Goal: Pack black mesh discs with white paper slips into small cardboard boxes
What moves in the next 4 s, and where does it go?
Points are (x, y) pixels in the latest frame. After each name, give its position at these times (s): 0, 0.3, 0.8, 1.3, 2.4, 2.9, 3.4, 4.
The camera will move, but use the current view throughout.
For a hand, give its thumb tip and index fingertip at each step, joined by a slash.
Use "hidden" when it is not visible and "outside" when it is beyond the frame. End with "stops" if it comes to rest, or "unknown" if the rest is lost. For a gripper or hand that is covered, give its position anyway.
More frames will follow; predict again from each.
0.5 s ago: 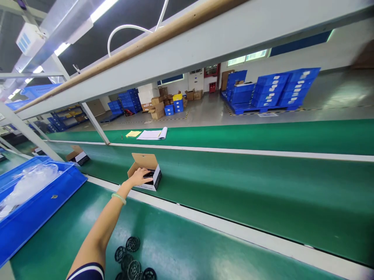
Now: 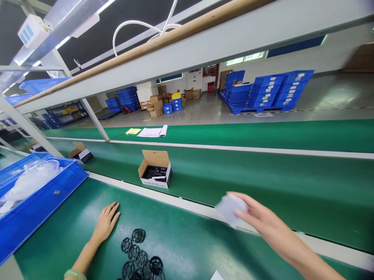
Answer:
small white pouch: (230, 209) (148, 167) (151, 178) outside stops
black mesh disc: hidden hidden hidden (138, 236) outside hidden hidden hidden
left hand: (120, 211)/(120, 204) (120, 211)/(121, 203) (119, 210)/(120, 205) (141, 242)/(140, 229) outside outside outside outside
right hand: (219, 202)/(213, 193) (157, 167)/(156, 165) (169, 176)/(167, 180) outside outside unknown

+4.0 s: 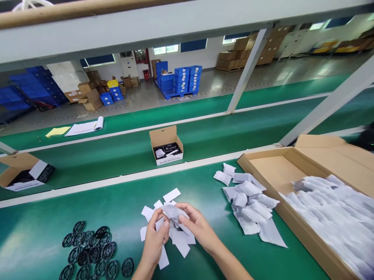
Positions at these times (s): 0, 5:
left hand: (169, 219)/(169, 212) (121, 156)/(123, 159)

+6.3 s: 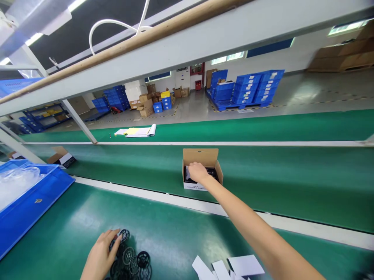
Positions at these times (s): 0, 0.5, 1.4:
small white pouch: (189, 172) (203, 178) (233, 182)
black mesh disc: hidden (124, 234) outside
white paper slip: (246, 265) (246, 265) (261, 266)
left hand: (121, 235)/(122, 231) (125, 235)/(121, 230) outside
right hand: (190, 171)/(190, 171) (209, 183)/(204, 180) (264, 272)/(265, 274)

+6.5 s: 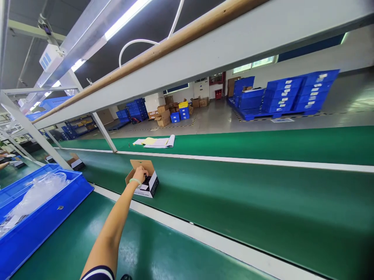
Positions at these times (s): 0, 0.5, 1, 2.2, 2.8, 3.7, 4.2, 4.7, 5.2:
white paper slip: (144, 187) (153, 190) (258, 253) stops
small white pouch: hidden hidden (241, 250) (171, 192) (184, 194) (226, 224) (226, 224) (251, 214) (302, 240)
left hand: (149, 174)/(147, 176) (150, 183)/(156, 182) (106, 239)/(110, 228) (106, 240)/(106, 229) (105, 240)/(106, 228) (119, 258)/(122, 242) outside/(133, 269) outside/(131, 266) outside

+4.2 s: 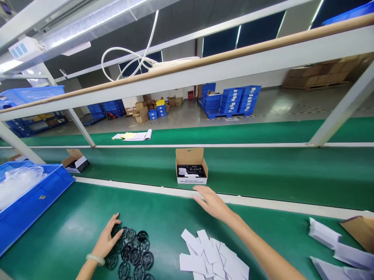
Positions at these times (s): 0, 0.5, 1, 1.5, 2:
small white pouch: (182, 171) (192, 170) (208, 174) stops
black mesh disc: hidden hidden (136, 237) (155, 238) hidden
left hand: (121, 228)/(121, 224) (119, 230)/(120, 224) (141, 236)/(140, 222) (155, 231)/(159, 227) outside/(232, 273)
right hand: (194, 196)/(192, 189) (190, 175)/(196, 178) (212, 226)/(208, 218) (223, 254)/(214, 238) (226, 261)/(221, 255)

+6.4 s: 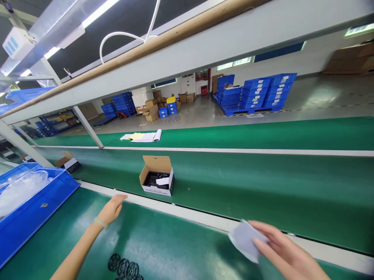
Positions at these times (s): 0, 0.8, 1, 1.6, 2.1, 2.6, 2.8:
small white pouch: (247, 240) (165, 181) (169, 183) (181, 187) (193, 187) (210, 192) (210, 192)
black mesh disc: hidden hidden hidden hidden (111, 260) (106, 248) (98, 257)
left hand: (120, 203)/(128, 198) (96, 236)/(99, 225) (97, 235)/(99, 225) (115, 254)/(118, 237) (117, 257)/(120, 253) (104, 247)/(107, 244) (99, 245)/(100, 243)
right hand: (255, 239)/(246, 227) (167, 180)/(167, 180) (170, 183)/(176, 179) (212, 252)/(210, 231) (187, 187)/(191, 184) (235, 255)/(228, 235) outside

